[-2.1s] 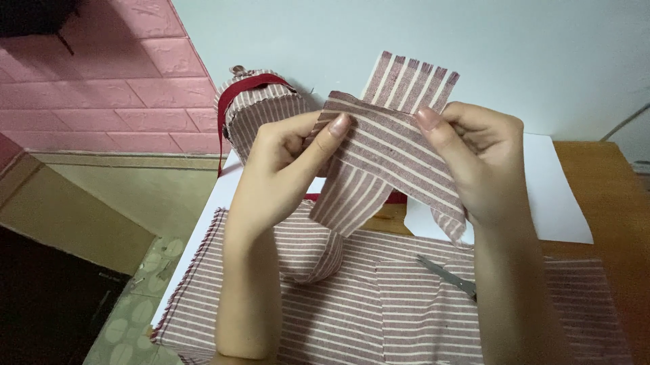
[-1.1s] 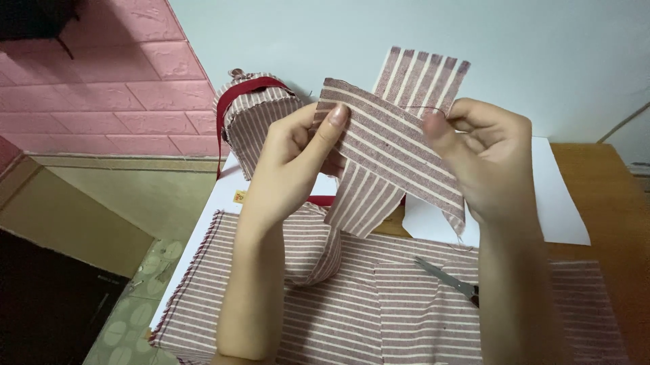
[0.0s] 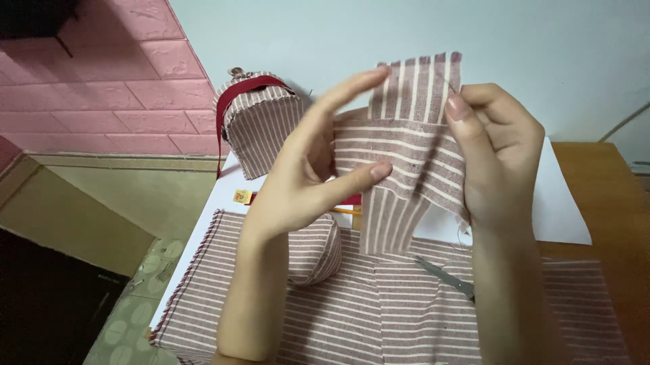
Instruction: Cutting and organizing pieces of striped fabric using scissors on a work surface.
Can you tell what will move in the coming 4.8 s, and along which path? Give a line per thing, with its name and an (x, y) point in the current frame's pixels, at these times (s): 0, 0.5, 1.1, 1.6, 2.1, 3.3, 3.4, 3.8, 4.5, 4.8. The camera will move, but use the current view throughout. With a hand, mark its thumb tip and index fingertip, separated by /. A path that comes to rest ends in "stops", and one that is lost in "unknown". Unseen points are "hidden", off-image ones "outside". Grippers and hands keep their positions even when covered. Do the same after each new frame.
striped fabric strip with pointed end: (406, 160) (446, 193) (455, 197) (424, 207) (425, 206) (535, 314) outside outside outside outside
rectangular striped fabric strip: (396, 208) (356, 113) (391, 185) (359, 193) (357, 192) (399, 237) (408, 252) (373, 253) (374, 266) (374, 266)
left hand: (386, 170)/(378, 79) (341, 127)/(336, 68) (414, 212)/(421, 183) (383, 204)/(373, 202) (381, 205)/(368, 202) (432, 223)/(430, 234) (434, 234)/(446, 238) (400, 238)/(405, 212) outside outside
right hand: (451, 100)/(441, 118) (473, 131)/(467, 129) (465, 118)/(446, 122) (436, 156)/(422, 134) (448, 149)/(444, 115) (544, 293)/(547, 251) (569, 341)/(579, 302) outside outside outside

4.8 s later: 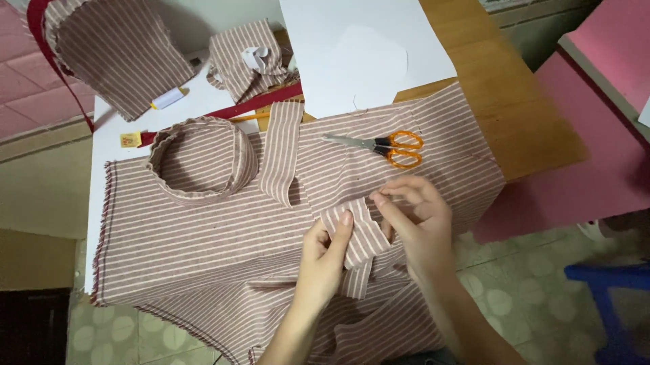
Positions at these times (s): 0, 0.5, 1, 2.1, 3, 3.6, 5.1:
striped fabric strip with pointed end: (357, 233) (343, 232) (329, 235) (316, 252) (319, 253) (320, 253) (225, 273)
orange-handled scissors: (380, 146) (380, 146) (389, 147) (395, 294) (391, 290) (393, 290) (396, 156)
left hand: (348, 217)/(361, 226) (336, 216)/(348, 212) (323, 213)/(332, 200) (308, 227)/(316, 231) (312, 231)/(314, 249) (312, 231)/(314, 249) (219, 261)/(222, 261)
right hand: (376, 201)/(383, 191) (404, 154)/(396, 137) (404, 163)/(396, 146) (404, 324)/(381, 290) (410, 324)/(400, 275) (406, 324)/(393, 282) (345, 247)/(341, 231)

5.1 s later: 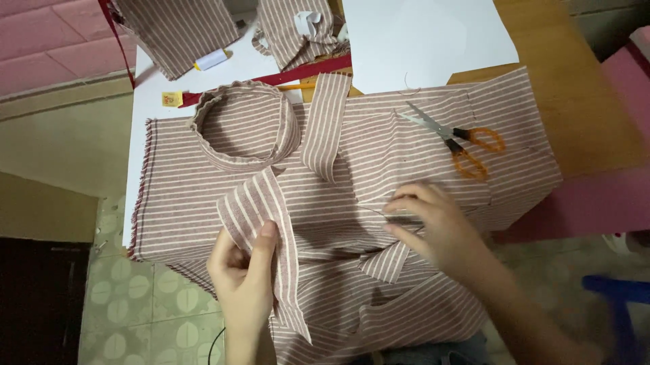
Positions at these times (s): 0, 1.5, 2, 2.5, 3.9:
striped fabric strip with pointed end: (274, 238) (336, 145) stops
left hand: (270, 225)/(272, 225) (413, 239)/(417, 230) (307, 199)/(307, 209) (299, 204)/(300, 214) (413, 274)/(407, 277)
right hand: (389, 227)/(385, 210) (410, 251)/(412, 249) (454, 356)/(454, 351) (479, 337)/(477, 326) (416, 266)/(424, 271)

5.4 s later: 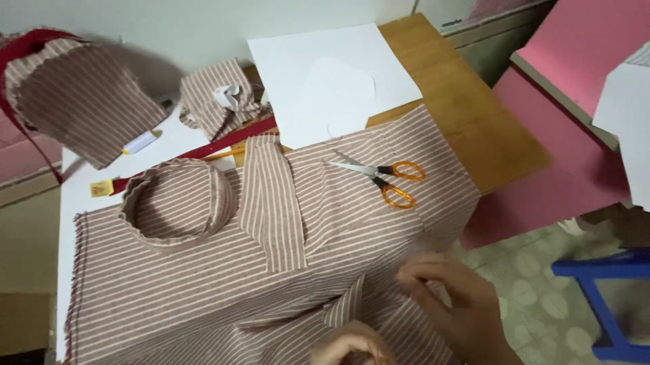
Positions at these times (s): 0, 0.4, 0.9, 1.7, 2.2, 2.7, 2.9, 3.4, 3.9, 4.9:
left hand: (379, 364)/(383, 357) (357, 332)/(356, 333) (313, 316)/(318, 315) (329, 304)/(337, 306) (327, 295)/(333, 293) (304, 202)/(303, 200) (264, 108)/(261, 115) (253, 107)/(254, 92) (267, 99)/(262, 84) (282, 101)/(283, 100)
right hand: (402, 281)/(402, 279) (523, 251)/(498, 227) (324, 262)/(315, 241) (339, 311)/(328, 301) (339, 304)/(327, 285) (328, 184)/(322, 177) (303, 113)/(297, 104) (299, 126)/(294, 110) (305, 107)/(301, 100) (290, 100)/(285, 97)

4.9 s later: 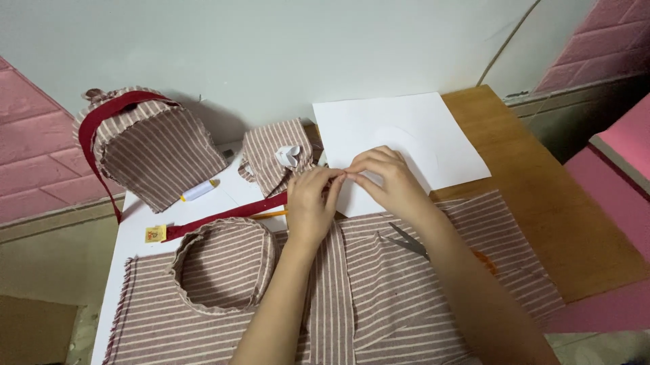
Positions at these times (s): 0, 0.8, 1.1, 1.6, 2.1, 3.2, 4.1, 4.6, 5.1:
striped fabric strip with pointed end: (330, 294) (330, 294) (330, 294) (330, 294) (340, 249) (345, 255) (329, 205) (362, 224) (326, 203)
left hand: (344, 178)/(344, 177) (345, 178)/(341, 193) (337, 181)/(334, 196) (318, 184)/(318, 192) (325, 199)/(323, 202) (339, 215)/(331, 202) (338, 212)/(336, 213) (363, 212)/(353, 207) (356, 227)/(348, 225)
right hand: (352, 179)/(348, 176) (355, 169)/(353, 165) (360, 163)/(357, 167) (337, 196)/(340, 196) (327, 196)/(329, 190) (323, 215)/(310, 209) (317, 232)/(303, 223) (345, 178)/(340, 168) (319, 227)/(308, 223)

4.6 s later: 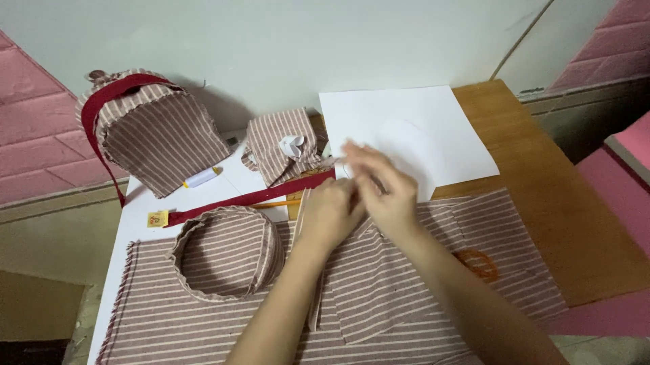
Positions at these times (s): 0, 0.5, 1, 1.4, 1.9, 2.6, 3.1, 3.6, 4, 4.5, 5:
striped fabric strip with pointed end: (361, 218) (325, 195) (328, 208) (355, 183) (324, 202) (357, 185) (308, 213) (328, 190) (306, 200) (346, 198) (303, 203)
left hand: (365, 205)/(355, 200) (358, 220)/(350, 217) (379, 241)/(365, 256) (377, 239)/(383, 229) (350, 202)/(339, 180) (348, 193)/(343, 185) (327, 197)/(324, 202) (345, 189)/(335, 205) (347, 187)/(338, 193) (348, 186)/(335, 192) (339, 194)/(333, 197)
right hand: (347, 170)/(343, 159) (319, 219)/(308, 215) (320, 214)/(310, 208) (359, 158)/(356, 150) (326, 199)/(320, 189) (365, 158)/(367, 139) (310, 231)/(300, 228) (335, 187)/(326, 180) (313, 213)/(304, 211) (351, 165)/(347, 151) (310, 219)/(305, 216)

